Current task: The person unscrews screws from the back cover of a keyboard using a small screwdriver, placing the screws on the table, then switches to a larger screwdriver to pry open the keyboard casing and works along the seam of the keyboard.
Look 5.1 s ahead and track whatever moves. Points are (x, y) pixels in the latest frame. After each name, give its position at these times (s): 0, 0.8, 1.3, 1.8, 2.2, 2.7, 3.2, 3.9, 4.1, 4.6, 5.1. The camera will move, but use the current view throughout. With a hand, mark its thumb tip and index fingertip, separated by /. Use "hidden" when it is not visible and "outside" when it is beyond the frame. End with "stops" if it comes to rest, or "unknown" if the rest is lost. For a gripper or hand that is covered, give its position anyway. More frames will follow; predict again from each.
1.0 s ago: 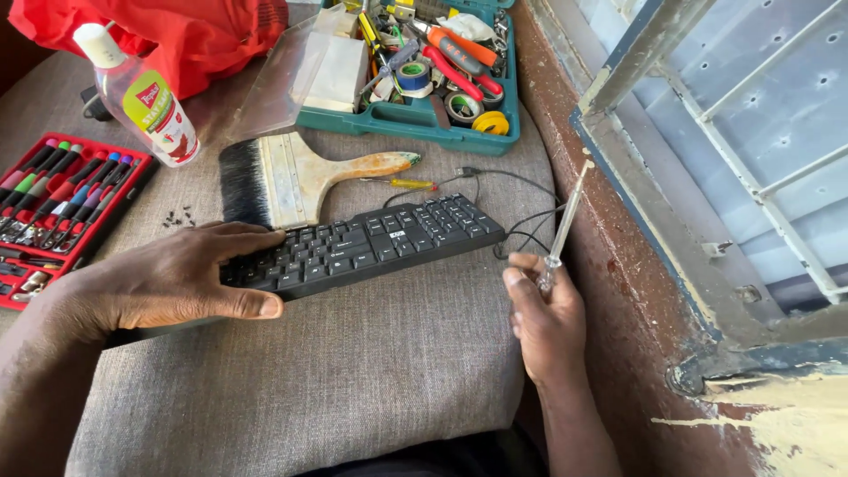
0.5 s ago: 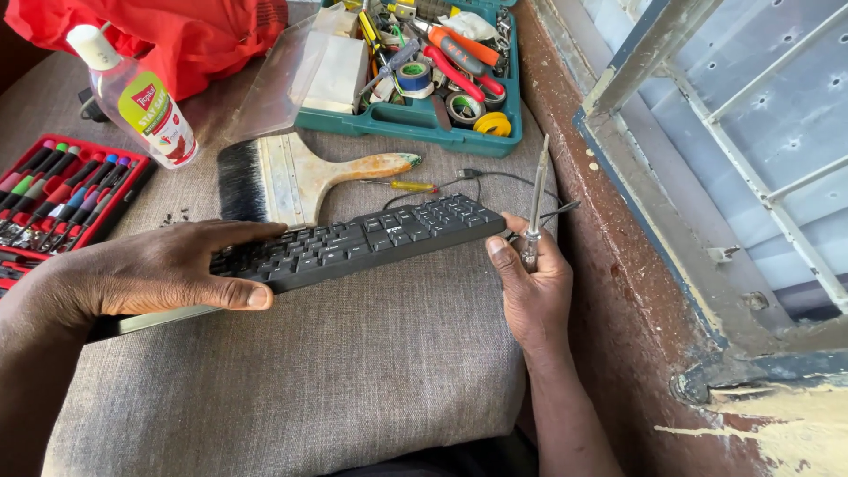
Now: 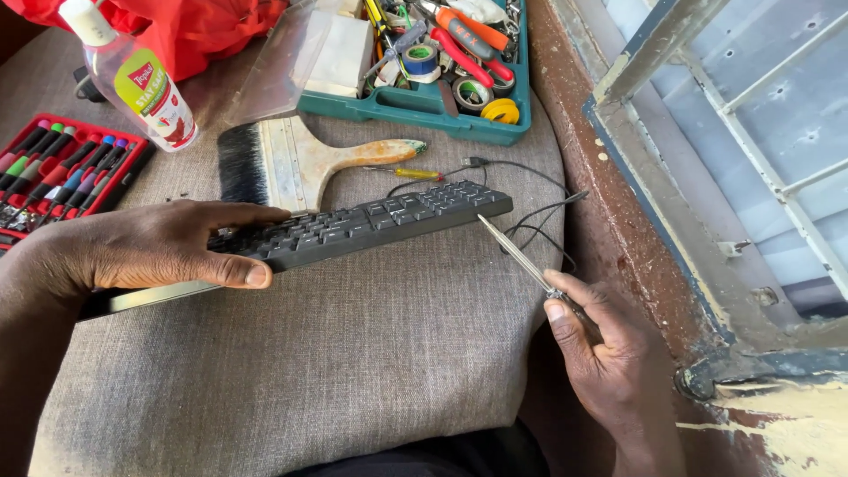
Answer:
black wired keyboard: (299, 244) (296, 246) (295, 256) (305, 253) (303, 254) (305, 255) (300, 255) (300, 261) (300, 262) (301, 265) (307, 253)
clear-handled flat screwdriver: (535, 273) (552, 280) (565, 262) (566, 271) (565, 285) (427, 316) (423, 311) (414, 300) (415, 302) (402, 341) (411, 338)
left hand: (270, 279)/(295, 231) (268, 283)/(293, 224) (271, 306)/(294, 229) (269, 302)/(293, 242) (269, 300)/(262, 276) (264, 303)/(269, 268) (262, 304)/(268, 265) (263, 313)/(268, 269) (266, 316)/(263, 274) (266, 319)/(257, 277) (259, 296)/(256, 265)
right hand: (552, 308)/(550, 273) (567, 308)/(558, 271) (588, 265)/(567, 274) (587, 284)/(566, 281) (581, 308)/(571, 283) (450, 336)/(433, 302) (444, 332)/(428, 300) (438, 317)/(420, 296) (439, 321)/(421, 298) (428, 364)/(410, 329) (428, 360)/(414, 328)

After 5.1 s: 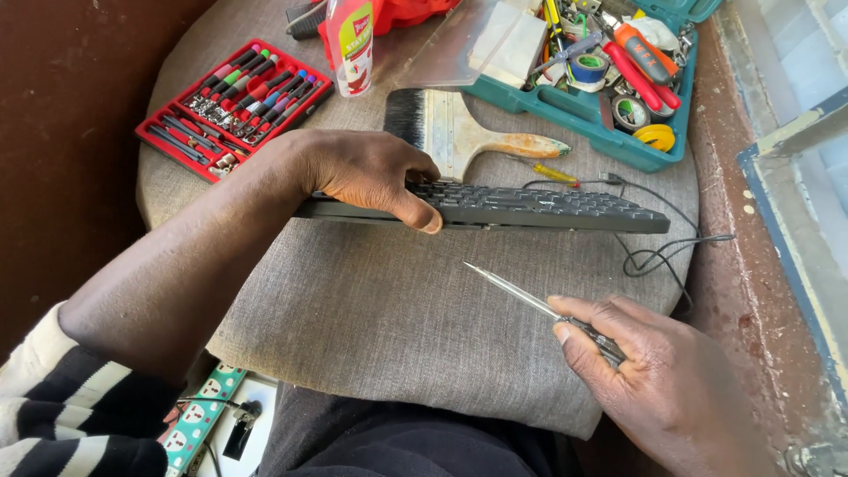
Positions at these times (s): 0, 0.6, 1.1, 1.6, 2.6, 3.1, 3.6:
black wired keyboard: (474, 205) (472, 206) (469, 200) (467, 195) (468, 199) (465, 200) (449, 216)
clear-handled flat screwdriver: (547, 310) (562, 301) (573, 297) (536, 227) (546, 227) (575, 219) (575, 261)
left hand: (433, 229)/(418, 206) (431, 230)/(425, 201) (430, 228)/(414, 202) (431, 222)/(419, 199) (433, 229)/(419, 202) (434, 228)/(429, 201) (425, 265)/(433, 197)
right hand: (563, 334)/(549, 303) (582, 326)/(569, 293) (592, 321)/(580, 282) (526, 249)/(536, 224) (528, 242)/(542, 227) (555, 245)/(580, 213) (560, 281)/(566, 270)

